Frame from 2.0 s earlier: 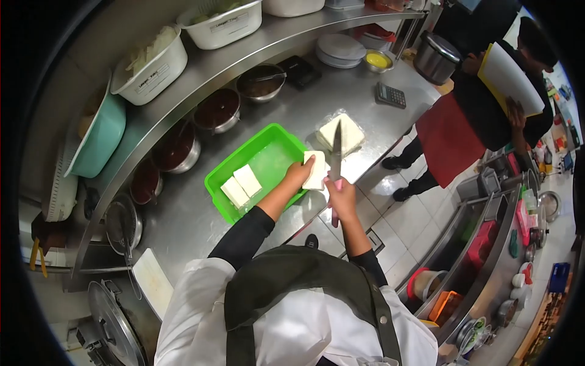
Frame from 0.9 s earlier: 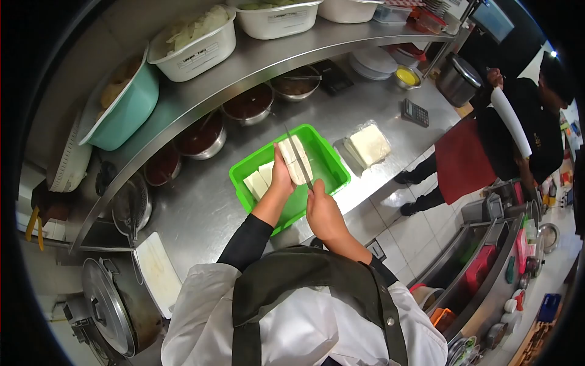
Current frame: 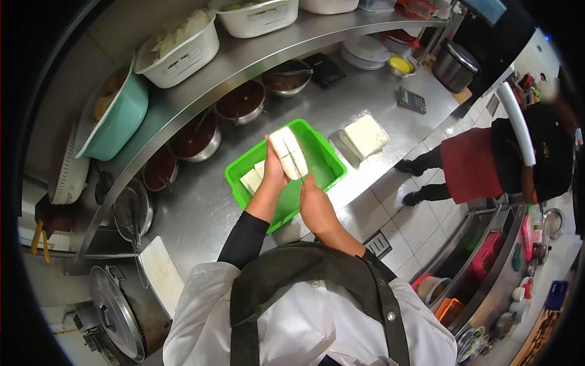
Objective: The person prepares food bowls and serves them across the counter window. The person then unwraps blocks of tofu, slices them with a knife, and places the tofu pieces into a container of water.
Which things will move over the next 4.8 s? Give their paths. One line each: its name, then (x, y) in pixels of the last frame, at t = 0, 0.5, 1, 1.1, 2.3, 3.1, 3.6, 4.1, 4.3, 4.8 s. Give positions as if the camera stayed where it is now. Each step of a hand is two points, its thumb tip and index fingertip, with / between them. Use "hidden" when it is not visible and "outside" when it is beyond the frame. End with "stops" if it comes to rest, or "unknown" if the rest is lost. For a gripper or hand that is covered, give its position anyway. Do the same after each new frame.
pink-handled knife: (297, 170) (295, 167) (293, 164) (289, 166) (248, 135) (248, 148) (288, 120) (355, 148) (355, 146) (338, 156)
small white tofu slab: (289, 153) (289, 152) (291, 150) (291, 151) (260, 177) (252, 184) (306, 155) (299, 152) stops
left hand: (264, 136)/(292, 137) (267, 133)/(296, 133) (287, 149)/(299, 136) (284, 152)/(296, 145) (256, 168)/(256, 163) (244, 186)/(233, 168) (304, 152)/(297, 146) (314, 163)/(309, 141) (311, 164)/(303, 143) (305, 168)/(309, 149)
right hand: (303, 188)/(309, 187) (303, 185)/(308, 181) (301, 182)/(305, 180) (300, 183)/(305, 185) (283, 161)/(289, 155) (287, 167)/(286, 154) (320, 164)/(331, 149) (354, 191)/(365, 181) (353, 190)/(363, 181) (347, 194)/(360, 181)

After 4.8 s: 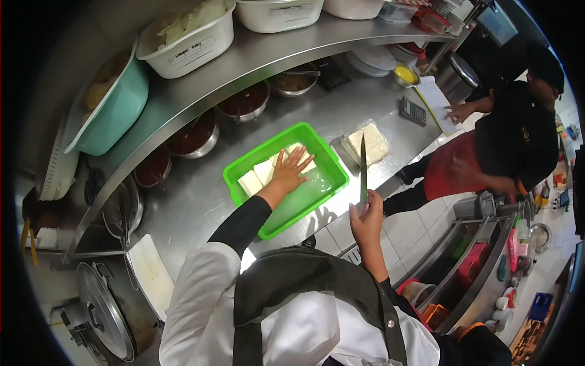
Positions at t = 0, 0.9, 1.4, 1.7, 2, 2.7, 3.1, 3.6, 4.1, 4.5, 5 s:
pink-handled knife: (363, 178) (341, 153) (444, 122) (444, 122) (444, 122) (444, 122) (444, 122) hidden hidden hidden hidden
large white tofu block: (368, 144) (368, 144) (369, 145) (369, 148) (380, 152) (356, 223) (215, 344) outside outside outside outside
clear plastic tofu bag: (368, 143) (368, 143) (369, 143) (368, 144) (378, 145) (335, 210) (208, 343) outside outside outside outside
left hand: (307, 175)/(313, 155) (291, 181)/(291, 168) (361, 145)/(359, 130) (369, 128)/(363, 123) (379, 121)/(378, 122) (354, 223)/(338, 223) outside outside outside outside outside
right hand: (352, 206)/(366, 194) (326, 167)/(329, 162) (379, 128)/(383, 120) (372, 125)/(371, 124) (384, 128)/(384, 128) (343, 201)/(358, 199) (191, 341)/(196, 337) outside outside outside outside

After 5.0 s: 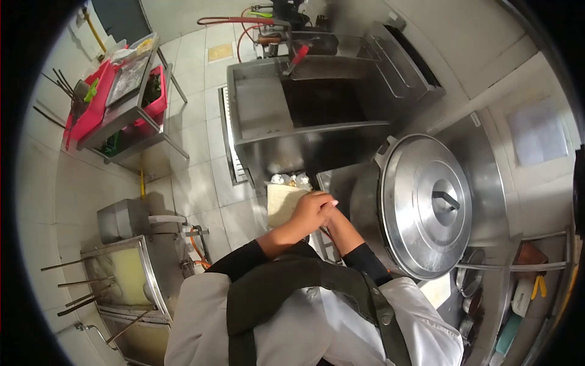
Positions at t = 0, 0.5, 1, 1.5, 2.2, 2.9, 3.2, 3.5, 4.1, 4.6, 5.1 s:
large white tofu block: (285, 204) (260, 198) (284, 177) (294, 176) (290, 175) (294, 187) (302, 179) (300, 184) (304, 196) (313, 209) (322, 232)
clear plastic tofu bag: (289, 203) (270, 198) (287, 177) (296, 177) (291, 176) (299, 181) (301, 174) (301, 175) (286, 163) (300, 192) hidden
left hand: (334, 204)/(331, 202) (257, 165)/(247, 149) (273, 158)/(267, 162) (279, 170)/(274, 171) (278, 157)/(277, 158) (291, 157)/(288, 157) (297, 173)/(291, 164) (293, 168)/(292, 167) (276, 161)/(276, 161) (299, 202)/(298, 190) (300, 213)/(300, 208)
right hand: (301, 205)/(298, 206) (279, 190)/(265, 186) (290, 178)/(283, 178) (299, 176)/(293, 174) (298, 177)/(292, 175) (301, 189)/(297, 187) (305, 186)/(301, 181) (304, 185)/(300, 183) (306, 195)/(307, 194) (319, 208)/(314, 209) (330, 234)/(322, 232)

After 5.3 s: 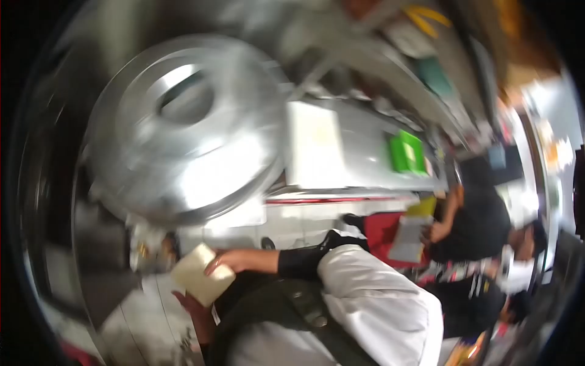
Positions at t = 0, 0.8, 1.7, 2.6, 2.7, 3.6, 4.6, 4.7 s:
pink-handled knife: hidden (452, 160) (445, 157) (466, 153) (472, 150) (453, 147) stops
large white tofu block: (203, 274) (398, 164) (433, 162) (449, 146) (454, 145) (430, 145) stops
left hand: (176, 288)/(191, 268) (398, 168)/(391, 157) (432, 153)/(433, 156) (445, 138)/(446, 140) (448, 136)/(447, 139) (430, 140)/(428, 141) stops
right hand: (210, 269)/(202, 267) (416, 166)/(412, 161) (433, 162)/(436, 159) (454, 154)/(451, 152) (460, 152)/(457, 149) (442, 159)/(442, 160) stops

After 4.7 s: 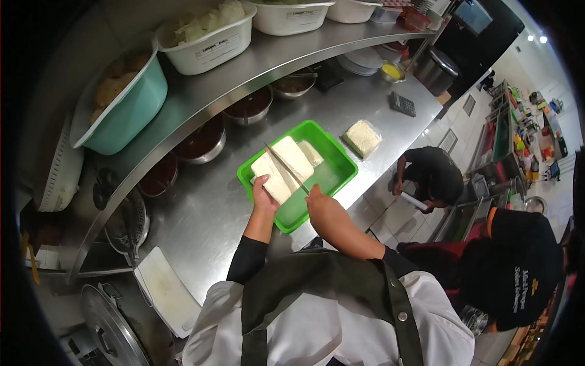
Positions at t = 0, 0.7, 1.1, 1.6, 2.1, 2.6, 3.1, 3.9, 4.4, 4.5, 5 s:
pink-handled knife: (294, 177) (298, 180) (292, 181) (321, 153) (395, 129) (389, 106) (338, 129) (312, 162) (321, 160) (321, 160) (331, 168)
large white tofu block: (282, 169) (277, 159) (273, 163) (277, 174) (350, 143) (328, 145) (286, 148) (286, 157) (291, 152) (292, 151) (299, 148)
half block of white tofu: hidden (287, 150) (282, 153) (288, 167) (364, 151) (372, 128) stops
left hand: (266, 177)/(273, 153) (256, 168)/(266, 148) (249, 174)/(263, 153) (253, 182)/(271, 161) (347, 139)/(352, 128) (320, 144)/(322, 135) (270, 154)/(277, 140) (254, 155)/(279, 144) (257, 146)/(284, 138) (260, 144)/(286, 136) (267, 139)/(298, 127)
right hand: (308, 200)/(316, 198) (304, 193)/(312, 192) (299, 195)/(306, 192) (312, 185)/(319, 182) (380, 148)/(370, 141) (379, 128)/(385, 124) (346, 158)/(352, 161) (322, 178)/(329, 178) stops

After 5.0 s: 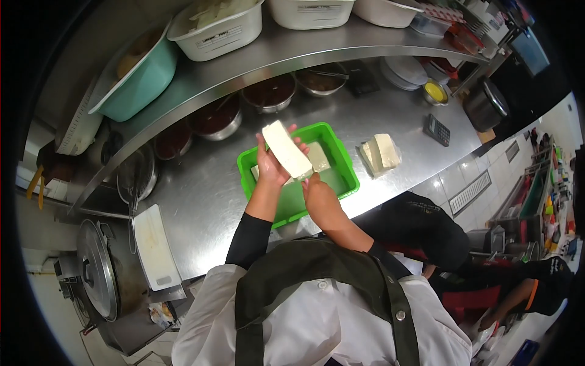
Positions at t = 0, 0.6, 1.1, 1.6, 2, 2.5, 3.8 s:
pink-handled knife: (304, 179) (305, 183) (360, 163) (356, 156) stops
large white tofu block: (286, 150) (285, 164) (288, 168) (307, 168) (275, 182) (281, 197) (292, 204)
white tofu slice: hidden (297, 155) (297, 163) (318, 166) (321, 171) (310, 180) (288, 183)
left hand: (255, 135)/(292, 128) (269, 162)/(282, 153) (277, 164)/(296, 153) (294, 165)/(301, 159) (281, 178)/(277, 173) (283, 197)/(275, 181) (276, 208)/(277, 206)
right hand: (305, 183)/(312, 186) (302, 190)/(311, 200) (362, 175)/(366, 173) (317, 166)/(311, 160) (320, 170)/(315, 165) (311, 180)/(312, 168) (299, 186)/(293, 180)

